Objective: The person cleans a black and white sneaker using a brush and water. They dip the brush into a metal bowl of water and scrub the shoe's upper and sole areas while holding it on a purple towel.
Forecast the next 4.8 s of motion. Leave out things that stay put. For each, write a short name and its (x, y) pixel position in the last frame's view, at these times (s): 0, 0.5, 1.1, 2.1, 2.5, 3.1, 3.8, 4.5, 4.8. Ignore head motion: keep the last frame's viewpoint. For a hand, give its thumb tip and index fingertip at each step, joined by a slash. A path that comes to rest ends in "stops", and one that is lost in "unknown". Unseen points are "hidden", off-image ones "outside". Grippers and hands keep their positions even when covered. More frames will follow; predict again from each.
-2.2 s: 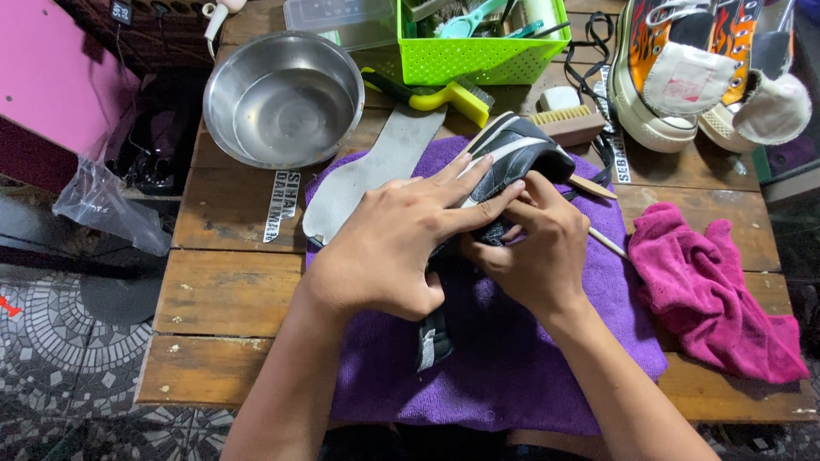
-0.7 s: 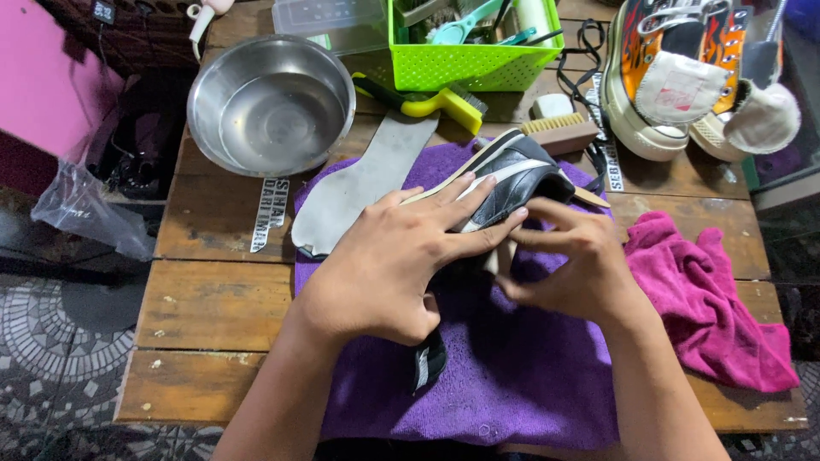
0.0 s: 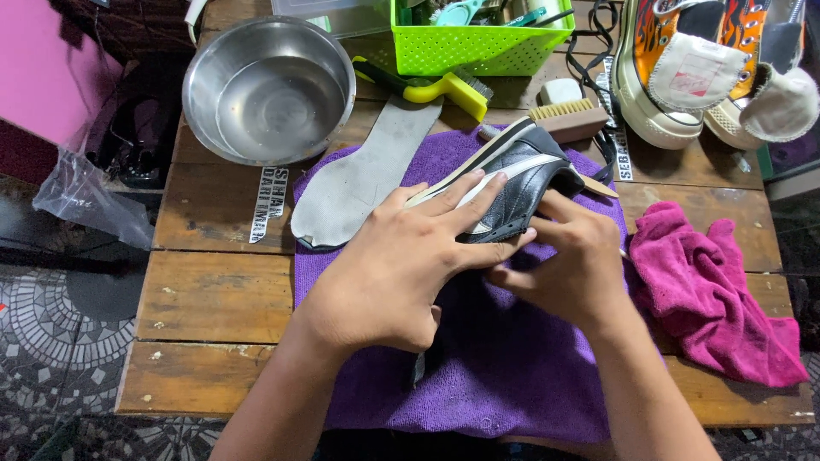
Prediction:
wooden brush with dark bristles: (497, 266) (475, 279) (485, 271) (499, 266) (483, 273) (472, 251) (489, 259) (481, 261) (493, 249)
left hand: (426, 323)/(522, 247) (425, 328)/(537, 228) (433, 320)/(521, 235) (431, 311)/(532, 224) (434, 313)/(542, 216) (441, 307)/(545, 202) (428, 325)/(536, 198) stops
right hand: (492, 260)/(502, 238) (470, 269)/(479, 220) (487, 281)/(497, 242) (497, 261)/(512, 227) (479, 277)/(495, 246) (470, 263)/(496, 234) (481, 279)/(488, 243) (477, 270)/(488, 239) (490, 254)/(501, 220)

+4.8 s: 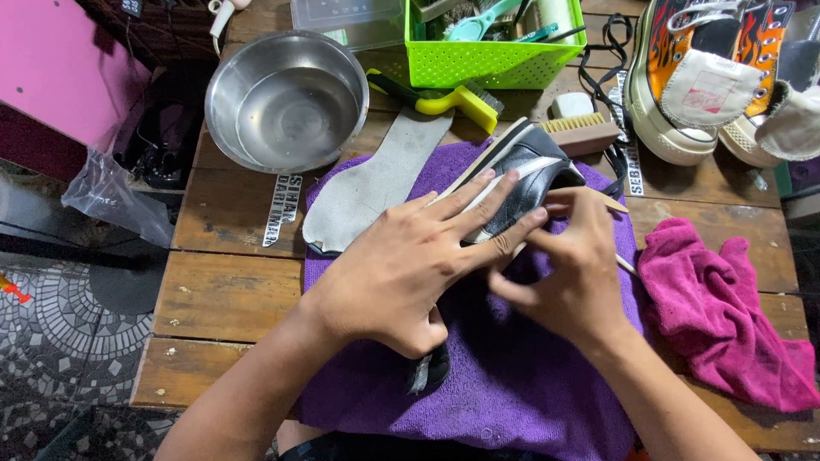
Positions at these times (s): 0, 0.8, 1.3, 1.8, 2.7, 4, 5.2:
wooden brush with dark bristles: (500, 260) (481, 277) (471, 270) (479, 272) (502, 267) (480, 272) (507, 261)
left hand: (435, 331)/(543, 216) (431, 329)/(534, 210) (422, 321)/(532, 203) (425, 319)/(538, 213) (426, 325)/(537, 224) stops
right hand: (497, 265)/(508, 232) (469, 290)/(486, 268) (466, 274)/(498, 251) (473, 287)/(481, 250) (492, 277)/(498, 256) (479, 263)/(504, 228) (497, 274)/(512, 239)

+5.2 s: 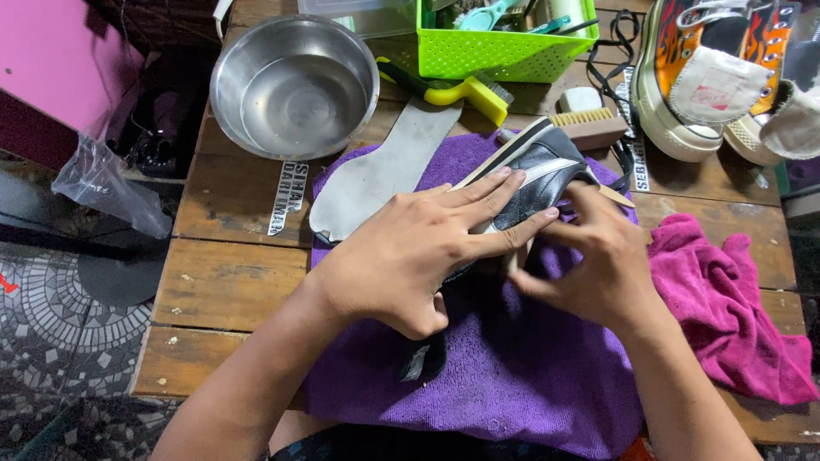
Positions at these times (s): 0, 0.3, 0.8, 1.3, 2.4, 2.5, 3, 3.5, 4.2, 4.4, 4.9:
wooden brush with dark bristles: (518, 255) (514, 264) (521, 255) (504, 262) (492, 269) (489, 268) (507, 257) (522, 222) (512, 238) (508, 253) (518, 250)
left hand: (434, 315)/(553, 218) (442, 315)/(553, 221) (437, 311)/(555, 219) (434, 314)/(552, 218) (434, 313)/(555, 221) (436, 310)/(557, 214) (432, 316)/(550, 207) (431, 295)/(543, 186) (428, 301)/(548, 198) (433, 302)/(547, 198) (433, 305)/(552, 214)
right hand: (507, 267)/(523, 233) (512, 292)/(526, 248) (519, 262)/(535, 219) (505, 256)/(514, 216) (488, 266)/(517, 220) (490, 264)/(508, 236) (498, 267)/(510, 246) (507, 235)/(532, 203) (504, 243)/(525, 204) (494, 267)/(515, 244) (505, 263)/(524, 235)

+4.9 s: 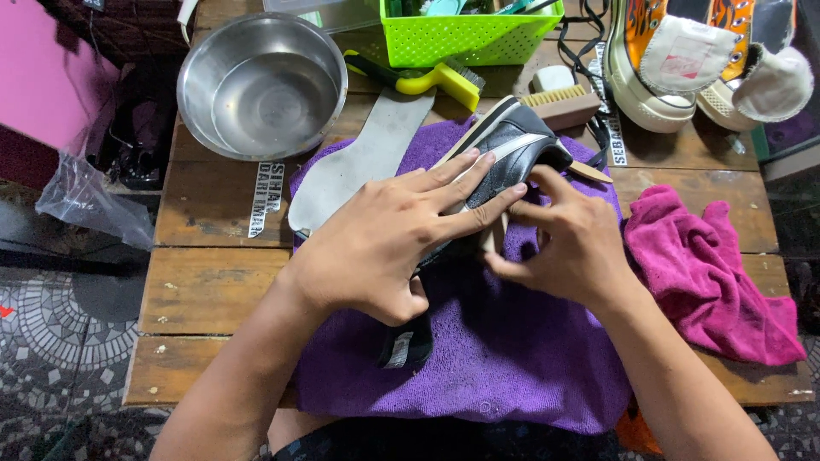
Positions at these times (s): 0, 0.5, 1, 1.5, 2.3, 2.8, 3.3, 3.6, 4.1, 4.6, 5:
wooden brush with dark bristles: (493, 232) (500, 229) (530, 229) (530, 229) (512, 229) (502, 223) (495, 244) (477, 251) (488, 239) (498, 232) (494, 238)
magenta cloth: (705, 277) (705, 277) (688, 264) (680, 192) (687, 218) stops
left hand: (413, 294)/(520, 193) (410, 294)/(513, 229) (401, 303)/(490, 222) (394, 281)/(494, 189) (403, 284)/(502, 193) (403, 289)/(499, 205) (407, 296)/(502, 213) (413, 292)/(502, 216) (413, 289)/(502, 211) (411, 287)/(506, 219) (407, 278)/(505, 223)
right hand: (484, 247)/(501, 217) (490, 245)/(510, 218) (638, 250)/(689, 218) (670, 179)/(682, 149) (509, 276)/(544, 182) (492, 245)/(503, 194) (489, 266)/(492, 236) (468, 257)/(479, 243) (480, 241)/(497, 224) (492, 233)/(502, 209) (489, 230)/(509, 217)

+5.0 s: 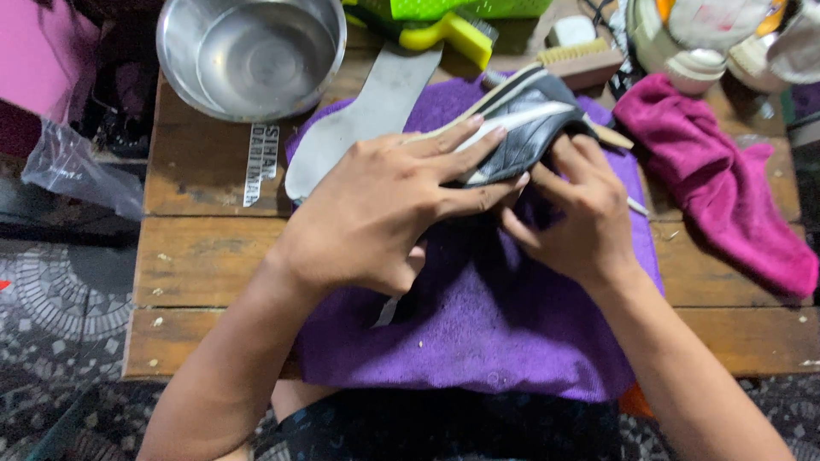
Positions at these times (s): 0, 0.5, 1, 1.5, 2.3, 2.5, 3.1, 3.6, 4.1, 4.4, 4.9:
wooden brush with dark bristles: (506, 205) (503, 211) (503, 209) (514, 205) hidden hidden hidden (503, 208) (484, 230) (452, 236) (462, 233)
right hand: (500, 197)/(522, 183) (493, 209)/(514, 202) (498, 206)/(512, 195) (509, 193)/(525, 181) (469, 217)/(493, 201) (506, 207)/(525, 189) (455, 212)/(484, 181) (491, 222)/(515, 189) (472, 243)/(488, 219) (446, 234)/(476, 218) (458, 223)/(492, 203)

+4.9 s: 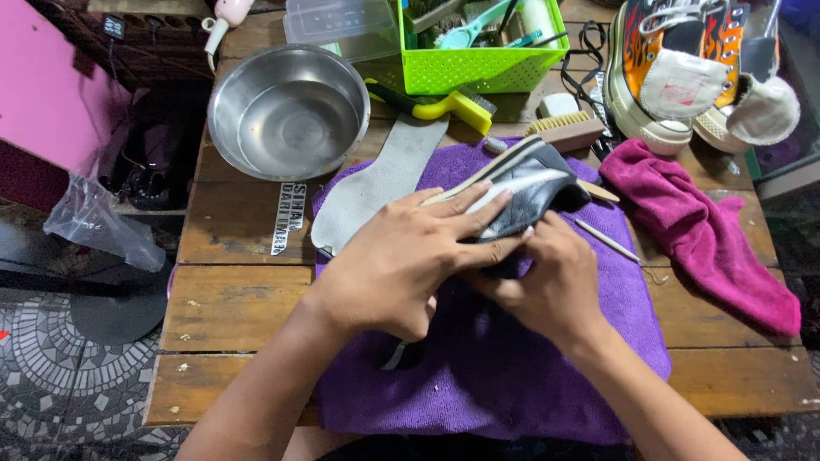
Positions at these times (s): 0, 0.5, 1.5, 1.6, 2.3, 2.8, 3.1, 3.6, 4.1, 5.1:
wooden brush with dark bristles: (474, 278) (483, 275) (477, 281) (477, 282) (490, 280) (491, 275) (491, 272) (492, 267) (507, 262) (511, 261)
right hand: (470, 269)/(500, 251) (486, 274)/(511, 257) (483, 267)/(502, 241) (474, 283)/(484, 267) (495, 267)/(509, 250) (451, 282)/(480, 235) (468, 255)/(493, 250) (488, 282)/(500, 244) (500, 266)/(522, 249) (507, 262)/(522, 249)

